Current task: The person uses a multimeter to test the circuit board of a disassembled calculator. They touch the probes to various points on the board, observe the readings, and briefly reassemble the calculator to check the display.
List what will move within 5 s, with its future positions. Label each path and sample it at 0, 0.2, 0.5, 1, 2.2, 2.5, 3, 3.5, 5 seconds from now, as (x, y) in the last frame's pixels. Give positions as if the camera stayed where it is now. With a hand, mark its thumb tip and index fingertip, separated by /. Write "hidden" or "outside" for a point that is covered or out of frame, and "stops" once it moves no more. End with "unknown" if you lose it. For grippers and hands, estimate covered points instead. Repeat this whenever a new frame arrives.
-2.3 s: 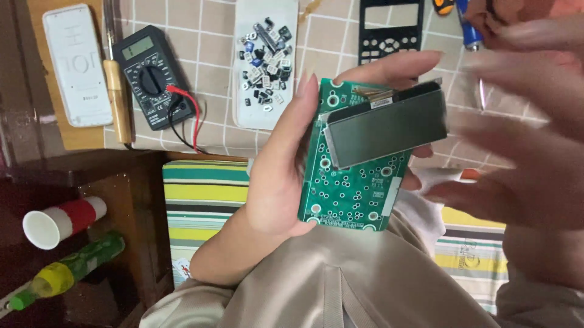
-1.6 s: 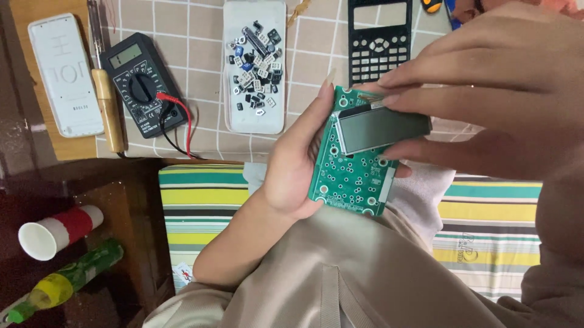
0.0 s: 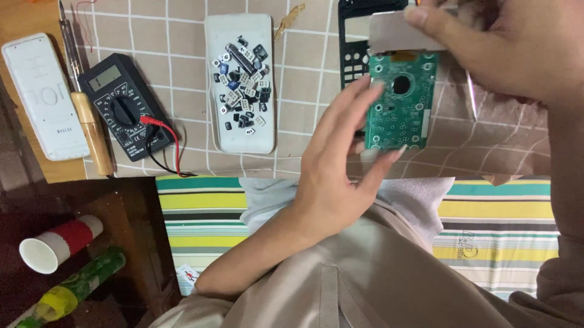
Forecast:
green circuit board with LCD: (400, 91) (391, 86) (371, 87) (372, 86) (368, 81) (374, 79) stops
left hand: (396, 147)/(377, 89) (385, 141)/(383, 105) (352, 131)/(364, 113) (368, 134)/(366, 117) (371, 144)/(356, 111) (179, 162)/(183, 151) (72, 141)/(57, 132) (75, 179)/(83, 179) (141, 202)/(176, 214)

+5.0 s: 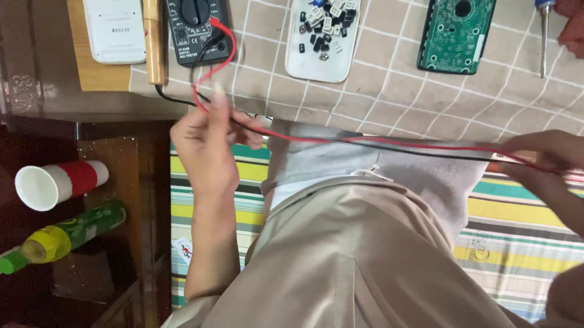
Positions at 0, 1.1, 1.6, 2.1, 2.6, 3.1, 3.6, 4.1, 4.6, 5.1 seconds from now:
black digital multimeter: (195, 15) (217, 33) (273, 62) (374, 14) (356, 18) stops
red test probe with lead: (568, 175) (447, 88) (419, 77) (544, 149) (553, 144) outside (579, 65) outside (570, 46) outside
black test probe with lead: hidden (450, 91) (413, 78) (575, 151) (492, 128) (546, 18) (512, 24) (483, 83) (462, 93) (383, 2)
white tray of calculator keys: (324, 23) (311, 16) outside outside stops
left hand: (211, 94)/(235, 126) (266, 34)/outside (307, 72)/outside (388, 31)/outside (537, 118)/(444, 154) (550, 76)/(528, 82) (530, 67)/(508, 86) (444, 90)/(466, 103) (485, 90)/(499, 46) outside
right hand: (503, 168)/(498, 156) (340, 24)/(365, 27) (305, 49)/(314, 30) (490, 153)/(517, 179) (385, 198)/(422, 214) (385, 199)/(411, 185) (548, 71)/(505, 68) (568, 50)/(578, 83) (539, 53)/(504, 79) outside

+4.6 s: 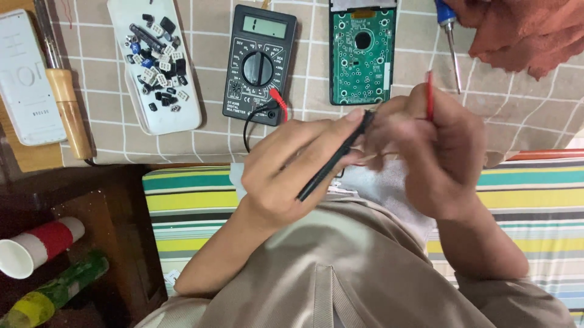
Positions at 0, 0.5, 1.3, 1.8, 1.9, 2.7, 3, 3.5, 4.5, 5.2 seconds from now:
red test probe with lead: (430, 98) (529, 37) (389, 13) (383, 16) stops
black test probe with lead: (336, 157) (224, 95) (327, 49) (330, 41) (330, 41) (327, 38) stops
left hand: (365, 145)/(350, 116) (264, 79)/(238, 64) (332, 28)/(328, 25) (336, 24)/(329, 21) (336, 24)/(329, 22) (334, 21)/(328, 23) stops
right hand: (399, 110)/(385, 129) (497, 22)/(495, 26) (362, 3)/(374, 19) (357, 6)/(366, 15) (357, 8)/(367, 17) (361, 13)/(368, 23) stops

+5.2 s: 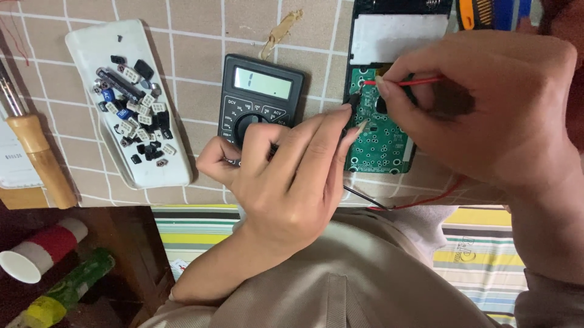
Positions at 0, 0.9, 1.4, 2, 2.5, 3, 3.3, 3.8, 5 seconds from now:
red test probe with lead: (412, 83) (411, 81) (412, 74) (416, 72) (414, 71) (414, 71) (415, 71) (415, 70) (419, 64)
left hand: (349, 122)/(342, 112) (352, 119)/(344, 110) (344, 119)/(343, 111) (343, 126)/(342, 114) (340, 126)/(340, 116) (341, 126)/(341, 116) (341, 127)/(341, 116) (344, 126)/(342, 115) (351, 114)/(347, 100)
right hand: (389, 70)/(393, 86) (388, 69)/(397, 85) (386, 65)/(402, 85) (384, 68)/(398, 76) (386, 67)/(397, 77) (386, 67)/(398, 76) (383, 66)/(398, 77) (382, 65)/(399, 76) (386, 57)/(403, 66)

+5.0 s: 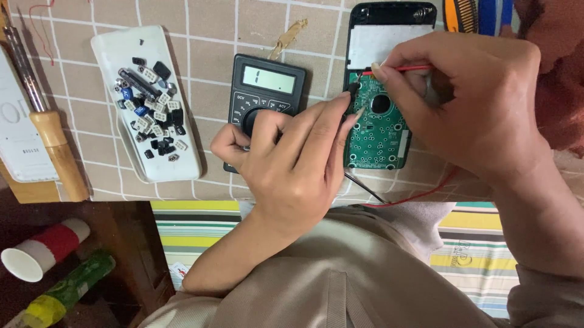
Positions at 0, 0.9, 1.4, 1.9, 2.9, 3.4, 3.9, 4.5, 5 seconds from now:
red test probe with lead: (409, 68) (406, 70) (406, 71) (413, 67) (405, 65) (408, 65) (428, 100) stops
black test probe with lead: (345, 117) (342, 119) (342, 119) (343, 117) (345, 118) (346, 122) (365, 147) stops
left hand: (348, 108)/(345, 97) (346, 107)/(343, 96) (349, 107)/(343, 96) (351, 108)/(343, 97) (348, 107)/(344, 99) (342, 109)/(346, 106) (366, 134)/(367, 130) stops
right hand: (379, 61)/(395, 70) (377, 64)/(393, 69) (377, 66)/(390, 69) (382, 59)/(398, 69) (379, 60)/(389, 66) (384, 60)/(392, 63) (401, 92)/(413, 98) (398, 91)/(411, 101) (399, 92)/(407, 102)

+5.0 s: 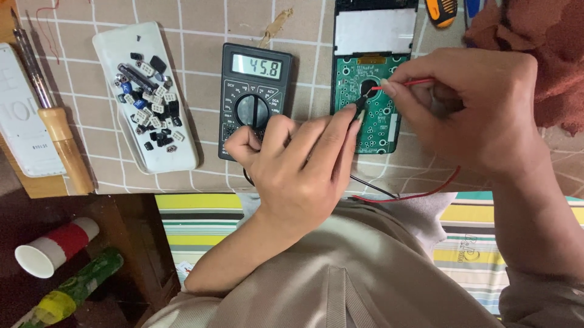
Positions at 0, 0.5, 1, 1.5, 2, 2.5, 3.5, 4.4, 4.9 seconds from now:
red test probe with lead: (415, 82) (415, 83) (433, 101) (430, 104) stops
black test probe with lead: (350, 129) (351, 130) (359, 148) (360, 155) (361, 156) (359, 157) (358, 161) stops
left hand: (354, 115)/(351, 111) (354, 114)/(351, 111) (364, 134)/(362, 129) (368, 138)/(366, 133) (369, 136)/(369, 132) (367, 136)/(366, 133) (363, 143)/(363, 139) (364, 147)/(367, 141) (367, 149)/(367, 141)
right hand: (386, 77)/(395, 86) (385, 77)/(396, 85) (404, 92)/(416, 103) (407, 94)/(416, 104) (404, 94)/(412, 106) (402, 94)/(412, 103) (403, 97)/(411, 107) stops

